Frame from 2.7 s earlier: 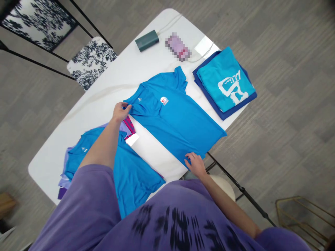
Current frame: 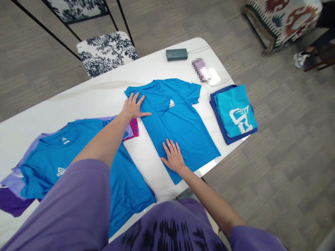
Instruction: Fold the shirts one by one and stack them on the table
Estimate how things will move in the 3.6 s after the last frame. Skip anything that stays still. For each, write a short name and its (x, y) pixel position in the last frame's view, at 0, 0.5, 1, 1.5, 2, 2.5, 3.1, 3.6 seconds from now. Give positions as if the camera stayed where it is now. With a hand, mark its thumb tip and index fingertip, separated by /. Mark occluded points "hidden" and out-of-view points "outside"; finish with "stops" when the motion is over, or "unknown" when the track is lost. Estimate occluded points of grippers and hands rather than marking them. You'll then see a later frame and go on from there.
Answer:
blue T-shirt with chest logos: (175, 127) (187, 128) (194, 125) (178, 128) (171, 131) (169, 128) (171, 128) (171, 133)
left hand: (153, 116)/(145, 97) (201, 91)/(198, 90) (205, 76)/(200, 80) (162, 80)/(157, 84) (147, 92)/(144, 89) (166, 79)/(163, 79) (157, 115)/(160, 112) (165, 127)/(163, 116)
right hand: (164, 157)/(162, 144) (225, 147)/(225, 146) (225, 152)/(222, 153) (209, 163)/(207, 162) (194, 161)/(193, 159) (196, 155)/(194, 154) (197, 157)/(195, 155) (203, 161)/(204, 155)

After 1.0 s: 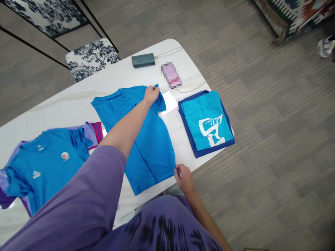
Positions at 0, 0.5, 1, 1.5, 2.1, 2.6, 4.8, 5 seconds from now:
blue T-shirt with chest logos: (145, 139) (127, 143) (126, 143) (128, 140) (128, 141) (133, 143) (134, 149) (135, 148)
left hand: (159, 85)/(157, 88) (106, 94)/(106, 96) (97, 105)/(94, 101) (122, 89)/(121, 89) (107, 128)/(112, 124) (108, 142)/(111, 130) (95, 141)/(90, 141) (101, 137)/(96, 137)
right hand: (175, 170)/(174, 171) (151, 182)/(149, 182) (143, 177)/(144, 174) (149, 170)/(149, 168) (149, 172)/(149, 169) (154, 177)/(157, 171) (126, 130)/(131, 125) (125, 127)/(130, 125)

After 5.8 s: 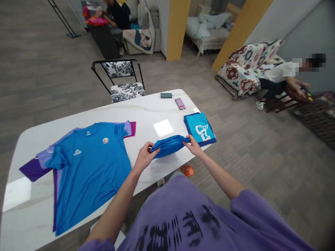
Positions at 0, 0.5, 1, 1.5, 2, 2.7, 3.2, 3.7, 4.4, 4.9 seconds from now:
blue T-shirt with chest logos: (170, 146) (208, 140) (199, 125) stops
blue T-shirt with chest logos: (92, 171) (92, 171) (92, 171) (92, 171) (98, 165) (97, 163) (90, 163) (124, 149) (159, 131) (156, 134)
left hand: (160, 148)/(154, 148) (203, 122)/(197, 123) (182, 130)/(179, 129) (151, 176)/(147, 180) (125, 177)/(122, 178) (122, 178)/(122, 177) (121, 178)/(121, 179) (158, 160)/(158, 160) (159, 152)/(156, 152) (147, 173)/(146, 170)
right hand: (183, 141)/(186, 140) (226, 120)/(226, 120) (206, 121)/(206, 114) (199, 130)/(197, 123) (149, 139)/(150, 139) (109, 126)/(112, 126) (112, 121)/(117, 120) (144, 114)/(147, 113) (176, 127)/(176, 125) (182, 148)/(182, 145)

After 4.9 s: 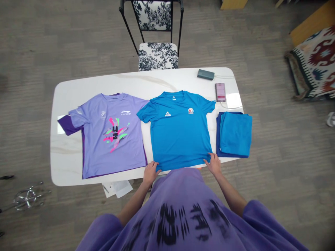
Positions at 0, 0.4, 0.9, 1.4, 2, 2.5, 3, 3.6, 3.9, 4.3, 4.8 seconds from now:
blue T-shirt with chest logos: (180, 130) (180, 135) (182, 141) (176, 135) (173, 133) (173, 131) (175, 131) (183, 131) (188, 133) (187, 132) (186, 128)
left hand: (159, 170)/(159, 166) (156, 175)/(156, 176) (152, 170)/(149, 171) (138, 117)/(133, 117) (131, 113)/(128, 114) unknown
right hand: (205, 160)/(206, 155) (212, 162)/(216, 164) (216, 169)/(218, 170) (166, 174)/(167, 175) (150, 175)/(152, 173) (152, 176)/(151, 173) (157, 177)/(157, 176) (169, 178)/(169, 177) (185, 173)/(185, 172) (183, 173)/(187, 172) (187, 115)/(188, 114)

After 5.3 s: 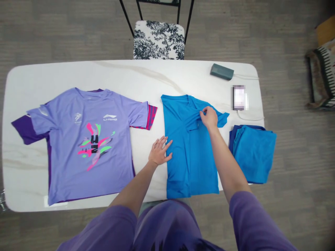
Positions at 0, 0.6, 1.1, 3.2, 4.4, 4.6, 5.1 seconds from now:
blue T-shirt with chest logos: (192, 145) (187, 142) (189, 143) (194, 160) (195, 154) (193, 155) (191, 169)
left hand: (172, 153)/(173, 141) (170, 152)/(171, 139) (170, 153)/(171, 140) (176, 122)/(171, 116) (200, 119)/(199, 110) (197, 128)/(195, 113) (181, 212)/(176, 210)
right hand: (202, 111)/(203, 113) (159, 96)/(163, 97) (175, 141)/(175, 142) (199, 213)/(194, 210) (200, 197)/(199, 192) (202, 199)/(200, 193) (206, 209)/(210, 211)

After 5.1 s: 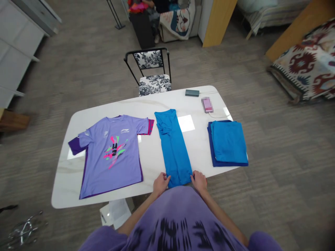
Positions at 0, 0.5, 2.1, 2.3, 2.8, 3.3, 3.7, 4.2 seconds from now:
blue T-shirt with chest logos: (174, 147) (168, 165) (170, 143) (170, 154) (215, 194) (232, 140) stops
left hand: (171, 176)/(168, 176) (167, 208)/(159, 201) unknown
right hand: (191, 177)/(194, 177) (182, 206)/(185, 205) (175, 130)/(178, 129) (182, 154)/(186, 151) (263, 221)/(264, 210) (249, 129)/(254, 124) (229, 143)/(233, 134) (216, 145)/(219, 138)

